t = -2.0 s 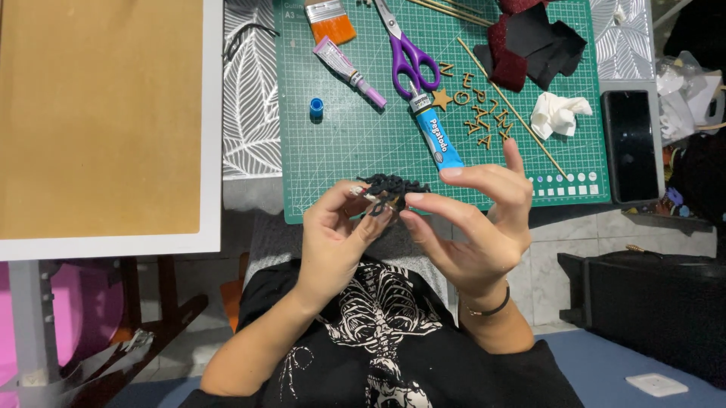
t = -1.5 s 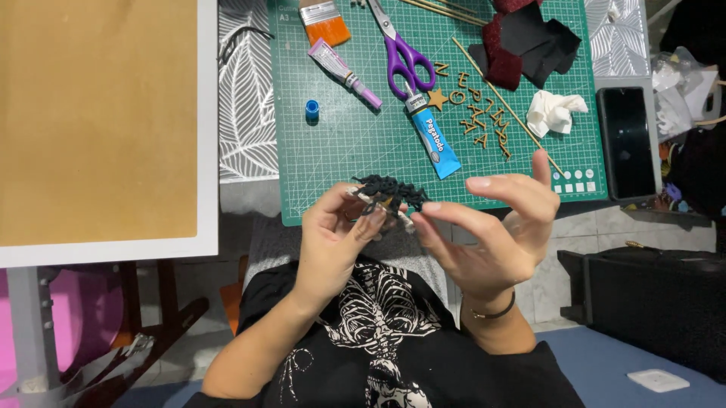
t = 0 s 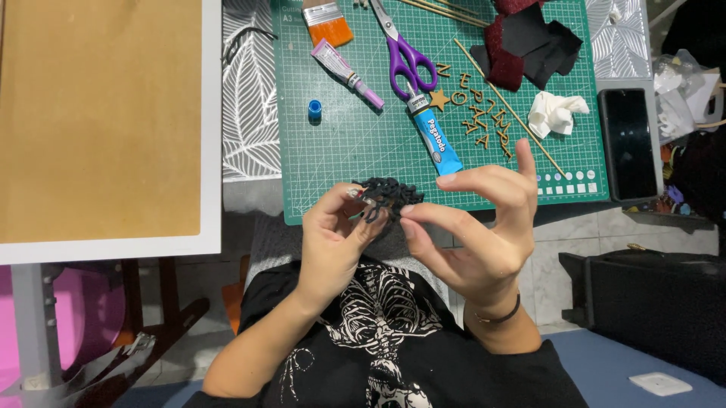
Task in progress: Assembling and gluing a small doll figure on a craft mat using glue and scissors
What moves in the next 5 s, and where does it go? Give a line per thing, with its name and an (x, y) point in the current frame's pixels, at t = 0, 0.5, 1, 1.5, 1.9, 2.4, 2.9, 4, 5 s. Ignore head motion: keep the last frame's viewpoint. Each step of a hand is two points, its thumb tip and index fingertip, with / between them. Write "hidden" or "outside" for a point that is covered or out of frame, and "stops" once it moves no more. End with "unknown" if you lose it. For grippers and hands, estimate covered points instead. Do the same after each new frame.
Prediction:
small doll with black yarn hair: (385, 202) (385, 202) (387, 202) (386, 203) (384, 201) (385, 203) (384, 206) (398, 209) (402, 210)
left hand: (383, 213)/(373, 209) (386, 215)/(377, 208) (386, 214)/(378, 210) (385, 215)/(374, 215) (386, 217)/(378, 208) (381, 213)/(377, 202) (382, 216)/(378, 202) (393, 222)/(388, 211) (398, 223)/(391, 210)
right hand: (406, 213)/(407, 211) (409, 213)/(415, 201) (418, 217)/(407, 210) (420, 232)/(409, 214) (431, 225)/(414, 204) (415, 230)/(424, 211) (422, 204)/(407, 205) (461, 257)/(413, 222) (469, 253)/(417, 227)

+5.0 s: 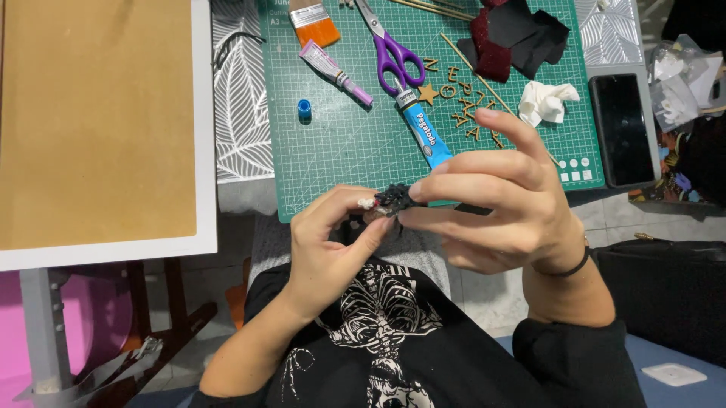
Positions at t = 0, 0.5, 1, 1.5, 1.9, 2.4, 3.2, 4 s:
small doll with black yarn hair: (388, 203) (396, 207) (393, 202) (392, 197) (384, 194) (389, 194) (379, 193) (339, 185)
blue Pegatodo glue tube: (423, 129) (423, 129) (423, 129) (423, 129) (423, 129) (423, 129) (428, 134) (490, 144)
left hand: (386, 217)/(380, 204) (388, 218)/(382, 207) (387, 217)/(375, 200) (377, 213)/(378, 203) (368, 209)/(378, 203) (379, 210)/(379, 201) (370, 208)/(374, 201) (339, 192)/(328, 193)
right hand: (450, 239)/(402, 218) (462, 258)/(416, 217) (471, 256)/(433, 220) (388, 211)/(411, 185) (399, 210)/(386, 198) (404, 185)/(417, 147) (420, 152)/(440, 124) (516, 153)/(519, 141)

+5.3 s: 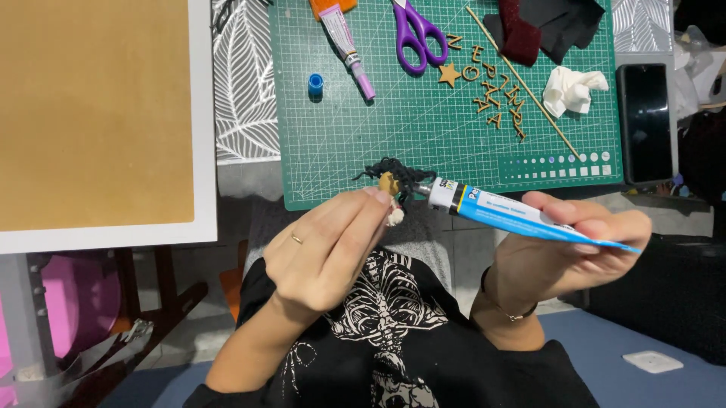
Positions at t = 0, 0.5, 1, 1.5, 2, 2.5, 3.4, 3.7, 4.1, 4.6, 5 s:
small doll with black yarn hair: (391, 190) (396, 194) (398, 197) (401, 200) (403, 199) (404, 201) (405, 207) stops
blue Pegatodo glue tube: (510, 215) (518, 234) (522, 245) (521, 258) (528, 260) (522, 271) (547, 256) (552, 251) (551, 246) (543, 266) (540, 276)
left hand: (386, 199)/(384, 198) (388, 203)/(389, 201) (390, 212)/(389, 204) (392, 220)/(390, 209) (394, 217)/(393, 208) (395, 215)/(397, 210) (397, 209)/(406, 220) (402, 215)/(412, 224) (403, 216)/(412, 225) (402, 220)/(411, 227) (400, 212)/(410, 224)
right hand: (590, 241)/(587, 224) (637, 280)/(603, 254) (630, 300)/(598, 276) (603, 313)/(603, 291) (617, 320)/(607, 297) (611, 331)/(606, 304) (693, 307)/(631, 283) (694, 289)/(639, 272) (704, 301)/(637, 268) (650, 321)/(630, 299) (639, 331)/(629, 308)

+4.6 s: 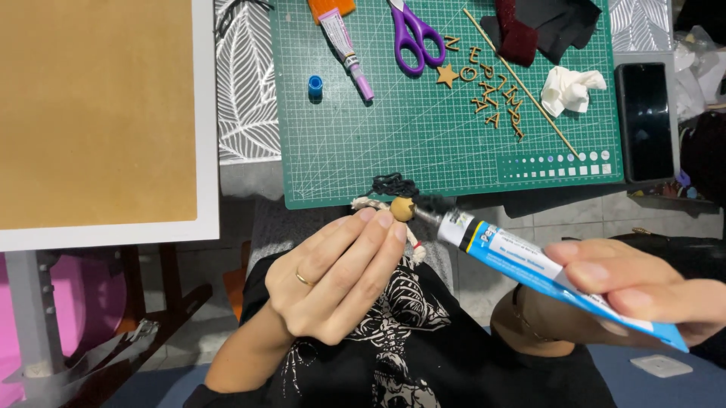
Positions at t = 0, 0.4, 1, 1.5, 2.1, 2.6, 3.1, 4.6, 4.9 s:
small doll with black yarn hair: (402, 210) (402, 209) (402, 209) (387, 207) (364, 189) (373, 187) (379, 191) (392, 192) (395, 196)
blue Pegatodo glue tube: (535, 267) (532, 277) (515, 296) (614, 214) (449, 133) (448, 122) stops
left hand: (395, 223)/(403, 229) (394, 214)/(402, 226) (396, 222)/(401, 226) (380, 224)/(371, 215) (367, 198)/(348, 195) (370, 201)/(357, 194) (370, 206)/(357, 197) (379, 209)/(380, 199) (379, 210)/(383, 204)
right hand: (642, 322)/(621, 300) (631, 332)/(620, 309) (605, 355)/(606, 341) (651, 219)/(635, 197) (463, 148)/(469, 116) (410, 200)/(424, 175) (413, 186)/(420, 178) (446, 200)/(415, 207) (451, 205)/(434, 189)

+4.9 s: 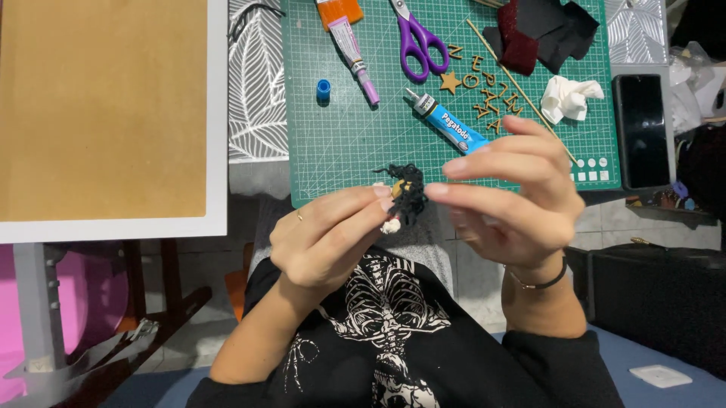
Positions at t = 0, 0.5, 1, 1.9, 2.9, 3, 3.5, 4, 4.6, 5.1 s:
small doll with black yarn hair: (400, 196) (408, 203) (412, 213) (405, 205) (403, 202) (405, 205) (416, 213) (420, 216) stops
left hand: (384, 209)/(389, 203) (388, 216)/(397, 212) (395, 223)/(407, 227) (394, 221)/(405, 224) (399, 224)/(411, 232) (399, 222)/(411, 231) (391, 247)/(419, 234) (390, 252)/(419, 238) (394, 251)/(423, 243) (396, 252)/(425, 245)
right hand: (455, 205)/(438, 190) (459, 219)/(428, 213) (449, 221)/(425, 221) (436, 251)/(469, 187) (416, 220)/(427, 217) (432, 232)/(438, 220) (476, 277)/(427, 222) (453, 265)/(430, 241) (455, 290)/(424, 247) (461, 296)/(434, 241)

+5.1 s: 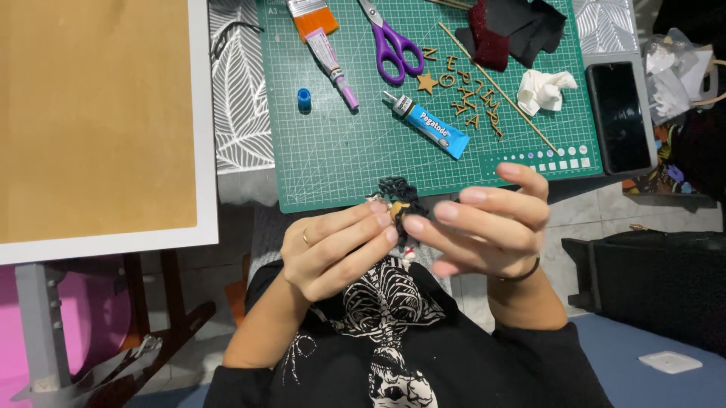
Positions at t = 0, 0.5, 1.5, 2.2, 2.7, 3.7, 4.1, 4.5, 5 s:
left hand: (372, 244)/(400, 237) (367, 250)/(394, 236) (384, 240)/(400, 236) (379, 249)/(407, 245) (395, 227)/(403, 237) (397, 234)/(405, 236) (396, 228)/(400, 235) (392, 231)/(400, 234) (388, 232)/(400, 233)
right hand: (440, 284)/(412, 233) (458, 281)/(421, 225) (477, 292)/(433, 233) (456, 299)/(419, 243) (500, 292)/(448, 230) (497, 233)/(416, 230) (512, 239)/(446, 215) (472, 278)/(416, 226) (460, 296)/(417, 243)

